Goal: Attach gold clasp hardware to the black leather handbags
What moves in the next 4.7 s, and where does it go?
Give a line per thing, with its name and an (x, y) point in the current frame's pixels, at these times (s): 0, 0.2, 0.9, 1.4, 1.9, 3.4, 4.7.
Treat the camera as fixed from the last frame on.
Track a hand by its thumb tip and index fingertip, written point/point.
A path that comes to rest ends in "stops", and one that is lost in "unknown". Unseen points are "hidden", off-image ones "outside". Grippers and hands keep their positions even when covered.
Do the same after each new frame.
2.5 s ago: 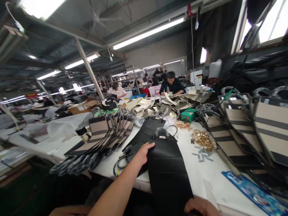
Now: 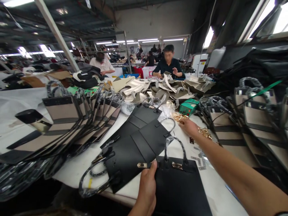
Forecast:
black leather handbag panel with handles: (179, 189) (178, 187) (176, 215) outside outside (184, 211) (176, 197)
gold clasp piece: hidden (183, 121) (165, 171) (165, 172) (163, 169) (157, 172) (158, 171)
left hand: (156, 160)/(160, 162) (155, 159)/(159, 162) (154, 170)/(159, 169) (155, 169)/(159, 168) (156, 170)/(159, 166) (166, 172)/(161, 167) (155, 160)/(164, 164)
right hand: (179, 123)/(180, 122) (182, 122)/(182, 121) (169, 176)/(168, 171) (166, 176)/(168, 175) (163, 173)/(166, 172) (183, 153)/(182, 155) (188, 126)/(186, 126)

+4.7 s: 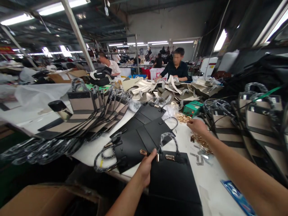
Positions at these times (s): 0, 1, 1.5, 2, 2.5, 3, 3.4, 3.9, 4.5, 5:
black leather handbag panel with handles: (172, 179) (174, 193) (177, 195) (178, 193) (179, 192) (178, 192) (178, 194) (177, 194) (173, 190) (176, 189)
gold clasp piece: (158, 158) (159, 159) (162, 161) (163, 162) (164, 161) (164, 163) (163, 163) (163, 165) (159, 163) (160, 161)
gold clasp piece: (188, 122) (168, 150) (186, 173) (189, 167) (190, 164) (189, 166) (186, 165) (184, 165) (182, 162) (188, 165)
left hand: (156, 148)/(164, 153) (158, 153)/(160, 155) (161, 156)/(163, 157) (162, 156)/(164, 157) (164, 157)/(165, 158) (164, 157)/(165, 159) (163, 159)/(164, 161) (162, 159)/(165, 164) (158, 158)/(161, 158) (167, 162)/(168, 161)
right hand: (189, 124)/(188, 124) (169, 152)/(170, 153) (189, 175)/(190, 176) (193, 169)/(196, 172) (193, 168)/(192, 167) (191, 169)/(190, 167) (189, 168)/(187, 168) (185, 168)/(184, 167) (184, 166)/(189, 167) (199, 155)/(196, 152)

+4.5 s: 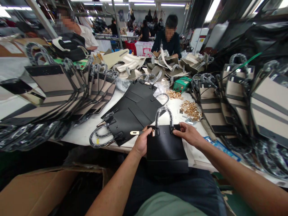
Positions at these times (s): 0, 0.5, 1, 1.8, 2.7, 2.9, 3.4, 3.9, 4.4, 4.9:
black leather handbag panel with handles: (166, 150) (169, 149) (170, 152) (167, 156) (167, 155) (167, 157) (167, 156) (167, 156) (168, 155) (176, 153)
gold clasp piece: (153, 133) (154, 132) (155, 131) hidden hidden hidden hidden hidden hidden (163, 132)
left hand: (152, 129)/(154, 129) (160, 131)/(161, 131) (151, 123)/(151, 122) (160, 133)/(160, 129) (160, 134)/(158, 131) (160, 134)/(159, 132) (159, 133)/(158, 130) (160, 134)/(161, 132) (159, 131)/(160, 128) (164, 128)/(163, 128)
right hand: (174, 132)/(178, 132) (186, 122)/(184, 121) (192, 119)/(190, 118) (162, 131)/(160, 128) (162, 133)/(161, 134) (163, 134)/(162, 136) (164, 132)/(161, 131) (164, 130)/(159, 132) (167, 131)/(164, 130) (179, 130)/(176, 129)

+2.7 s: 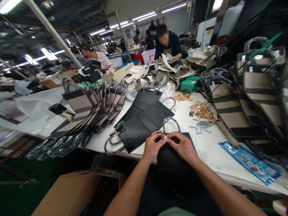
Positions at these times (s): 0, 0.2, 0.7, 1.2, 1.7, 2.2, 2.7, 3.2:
black leather handbag panel with handles: (175, 163) (174, 165) (175, 164) (175, 164) (175, 163) (184, 162) (183, 158) (181, 159)
gold clasp piece: hidden hidden hidden hidden hidden hidden (187, 133) (182, 135)
left hand: (166, 140)/(165, 137) (166, 141)/(166, 138) (165, 139)/(165, 136) (167, 140)/(167, 138) (165, 137)/(165, 134) (168, 134)/(169, 134) (165, 130)/(177, 136) (165, 131)/(177, 136)
right hand: (168, 140)/(167, 140) (168, 141)/(169, 142) (170, 138)/(168, 137) (170, 136)/(166, 138) (172, 137)/(169, 136) (185, 135)/(183, 135) (189, 134)/(185, 131) (185, 136)/(180, 133)

